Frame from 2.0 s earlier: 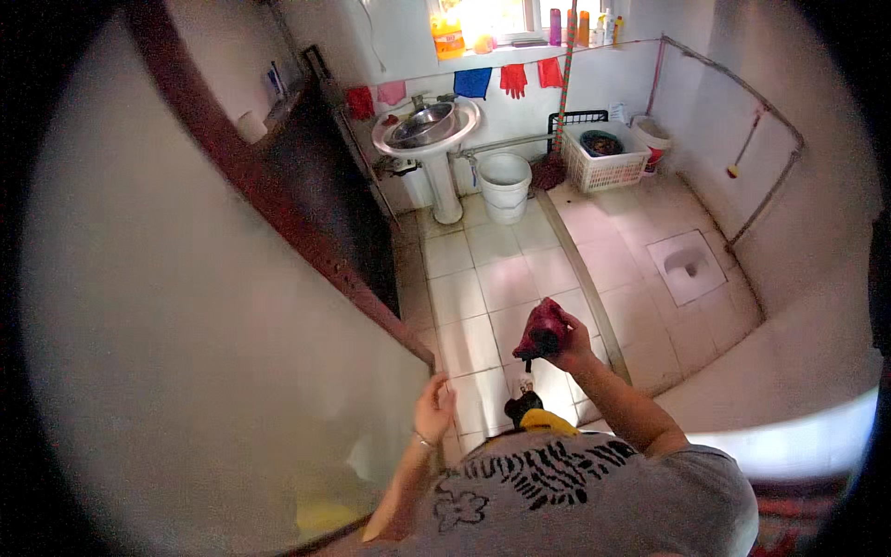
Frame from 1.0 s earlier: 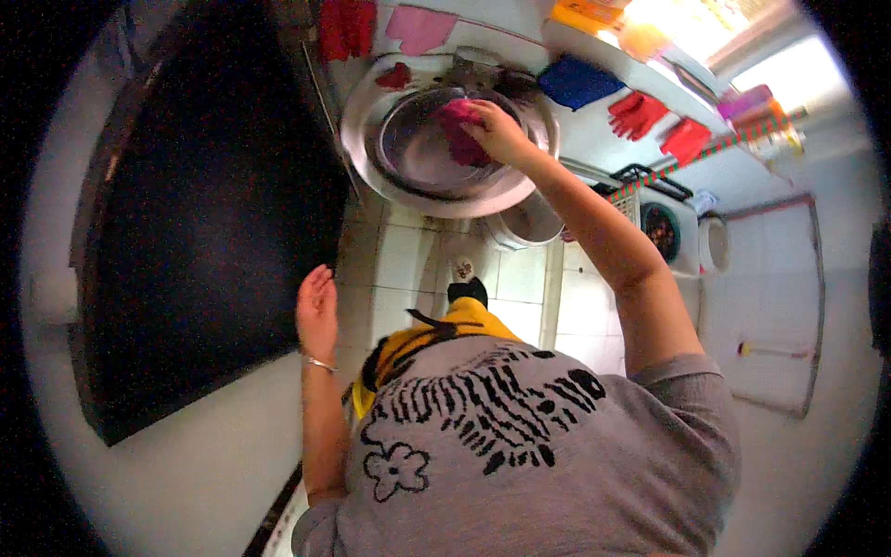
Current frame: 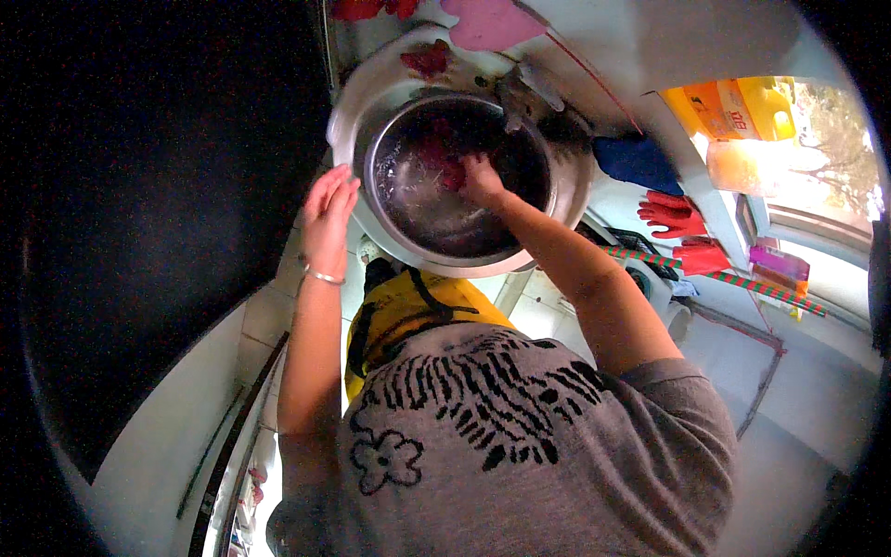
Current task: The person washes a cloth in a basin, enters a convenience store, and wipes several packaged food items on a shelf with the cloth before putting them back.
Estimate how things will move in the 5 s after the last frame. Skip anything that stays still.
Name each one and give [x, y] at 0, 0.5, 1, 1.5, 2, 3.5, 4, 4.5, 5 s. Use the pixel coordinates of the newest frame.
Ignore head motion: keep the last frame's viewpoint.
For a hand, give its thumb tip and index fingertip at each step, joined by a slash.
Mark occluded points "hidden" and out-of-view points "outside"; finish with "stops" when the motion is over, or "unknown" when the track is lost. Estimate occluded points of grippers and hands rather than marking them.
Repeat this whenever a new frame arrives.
magenta and gray cloth: [443, 156] [496, 155] [497, 150] [499, 159] [485, 150] [495, 119] [462, 170] [521, 141] [463, 133]
left hand: [340, 182]/[344, 166] [433, 141]/[453, 142] [487, 146]/[502, 141] [471, 153]/[492, 160] [459, 146]/[455, 125] [486, 122]/[491, 112] [392, 136]/[396, 132] [443, 138]/[463, 133] [450, 132]/[474, 125]
right hand: [462, 184]/[461, 158] [547, 143]/[535, 126] [489, 165]/[502, 136] [496, 146]/[492, 144] [542, 145]/[540, 134] [492, 136]/[491, 122] [454, 207]/[450, 199] [553, 126]/[543, 117] [442, 167]/[468, 134]

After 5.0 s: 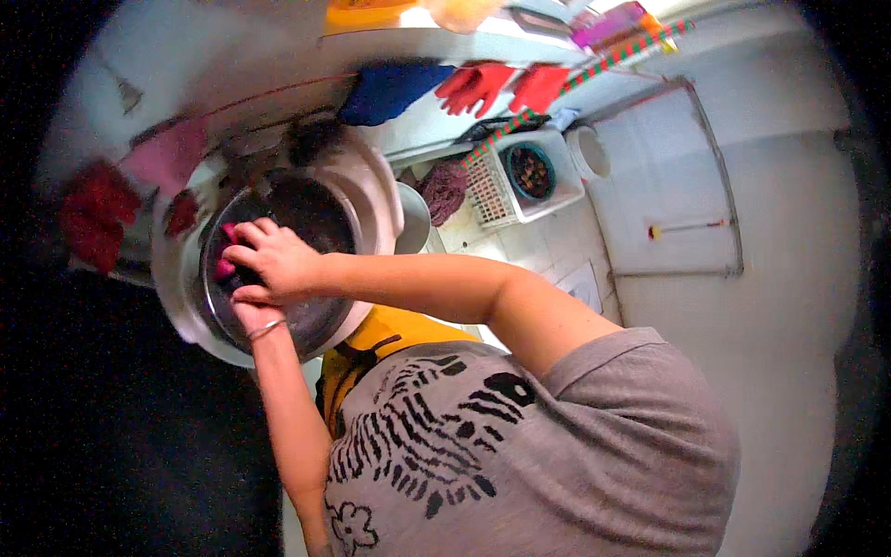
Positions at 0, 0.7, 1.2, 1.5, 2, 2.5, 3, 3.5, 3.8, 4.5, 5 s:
magenta and gray cloth: [232, 255] [263, 282] [270, 285] [232, 245] [264, 253] [277, 260] [239, 245] [261, 263] [281, 256] [268, 196] [268, 234]
left hand: [230, 261]/[239, 233] [234, 280]/[248, 262] [270, 308]/[245, 295] [238, 259]/[218, 227] [239, 286]/[236, 278] [288, 321]/[284, 311] [188, 307]/[180, 296] [273, 263]/[268, 256] [239, 285]/[231, 277] [267, 218]/[254, 213] [250, 229]/[276, 214]
right hand: [240, 300]/[230, 259] [246, 243]/[251, 258] [287, 264]/[278, 257] [252, 252]/[224, 247] [289, 216]/[278, 212] [331, 254]/[305, 256] [291, 145]/[275, 144] [296, 262]/[281, 259] [321, 284]/[309, 282] [293, 152]/[290, 162] [287, 230]/[283, 211]

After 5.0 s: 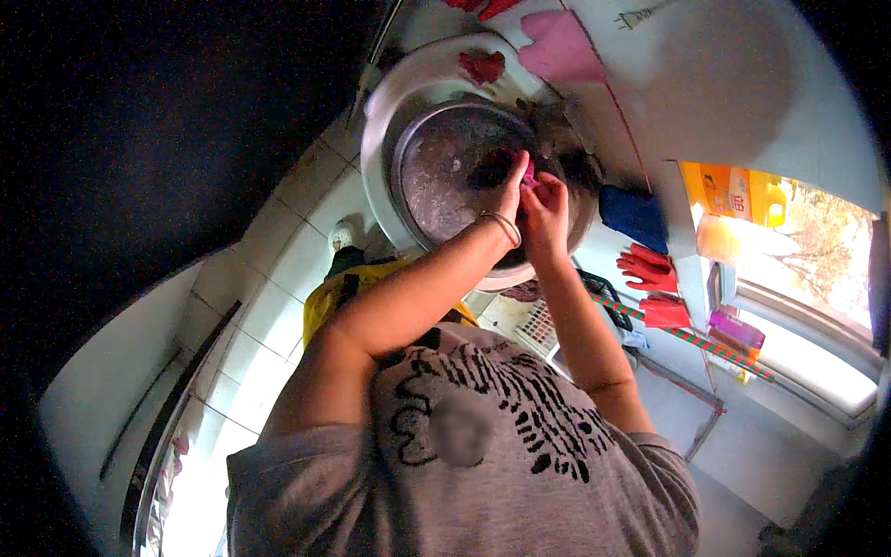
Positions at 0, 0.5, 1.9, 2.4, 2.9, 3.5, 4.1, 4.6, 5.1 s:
magenta and gray cloth: [512, 170] [546, 184] [552, 186] [540, 172] [572, 201] [518, 195] [502, 187] [504, 192] [498, 198]
left hand: [517, 153]/[531, 172] [553, 168]/[560, 178] [575, 204]/[571, 198] [564, 183]/[555, 187] [602, 215]/[588, 230] [537, 211]/[529, 196] [519, 209]/[510, 198] [508, 198]/[504, 196] [514, 219]/[491, 192]
right hand: [525, 189]/[536, 177] [564, 162]/[538, 156] [542, 175]/[538, 166] [572, 150]/[544, 136] [566, 185]/[574, 185] [506, 186]/[510, 182] [492, 182]/[501, 180] [501, 185]/[508, 179] [508, 189]/[505, 175]

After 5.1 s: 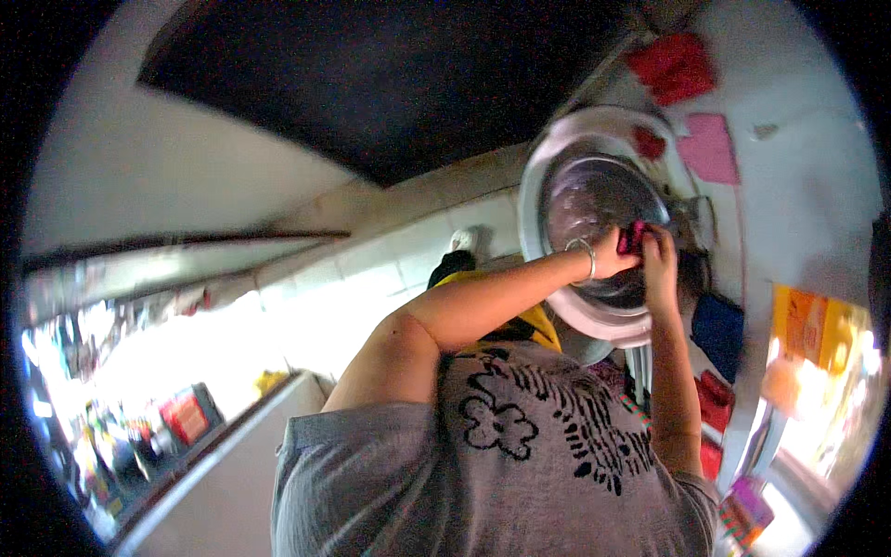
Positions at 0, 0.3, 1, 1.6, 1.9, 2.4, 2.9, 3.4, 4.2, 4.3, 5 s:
magenta and gray cloth: [633, 238] [534, 246] [204, 421] [164, 404] [161, 405] [125, 397] [122, 422] [107, 407] [92, 348] [89, 345] [62, 287]
left hand: [638, 260]/[630, 232] [504, 240]/[517, 233] [188, 419]/[190, 402] [163, 405]/[156, 397] [160, 407]/[157, 401] [119, 407]/[119, 403] [117, 426]/[119, 425] [101, 412]/[102, 412] [93, 363]/[94, 363] [90, 359]/[91, 358] [60, 282]/[61, 279]
right hand: [645, 233]/[647, 223] [548, 238]/[547, 200] [206, 403]/[215, 382] [153, 402]/[163, 401] [151, 403]/[156, 399] [128, 385]/[128, 384] [121, 407]/[118, 409] [109, 407]/[110, 405] [88, 341]/[88, 339] [85, 338]/[85, 337] [75, 275]/[76, 275]

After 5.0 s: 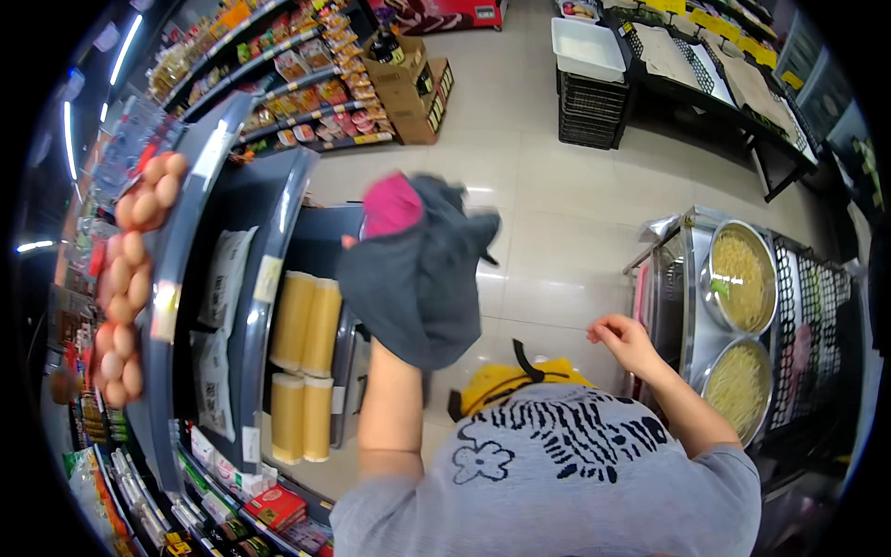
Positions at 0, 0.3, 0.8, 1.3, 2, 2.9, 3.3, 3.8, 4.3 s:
magenta and gray cloth: [415, 272] [427, 124] [437, 24] outside outside outside outside outside outside
left hand: [439, 234]/[427, 220] [448, 98]/[451, 111] [451, 25]/[451, 18] outside outside outside outside outside outside
right hand: [598, 330]/[592, 331] [571, 192]/[569, 193] [622, 253]/[624, 257] [509, 21]/[509, 23] outside outside outside outside outside

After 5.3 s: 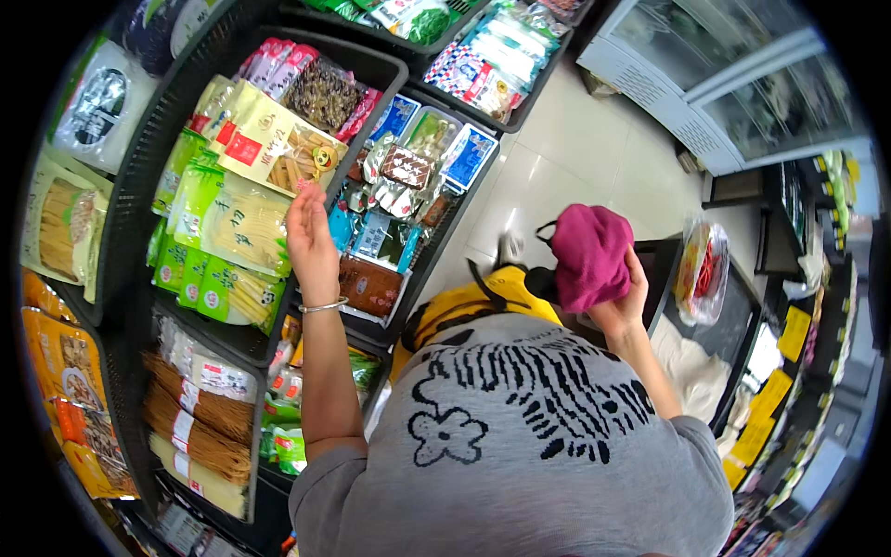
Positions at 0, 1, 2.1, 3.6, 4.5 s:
magenta and gray cloth: [590, 256] [536, 71] [408, 14] [457, 105] [553, 96]
pink-edged packet of dark food: [317, 91] [315, 98] [369, 46] [359, 105] [449, 106]
left hand: [316, 201]/[314, 186] [323, 119]/[291, 133] [334, 80]/[325, 72] [275, 128]/[302, 100] [415, 122]/[416, 118]
right hand: [629, 245]/[598, 229] [552, 47]/[526, 59] [424, 36]/[403, 23] [478, 128]/[471, 120] [562, 83]/[555, 98]

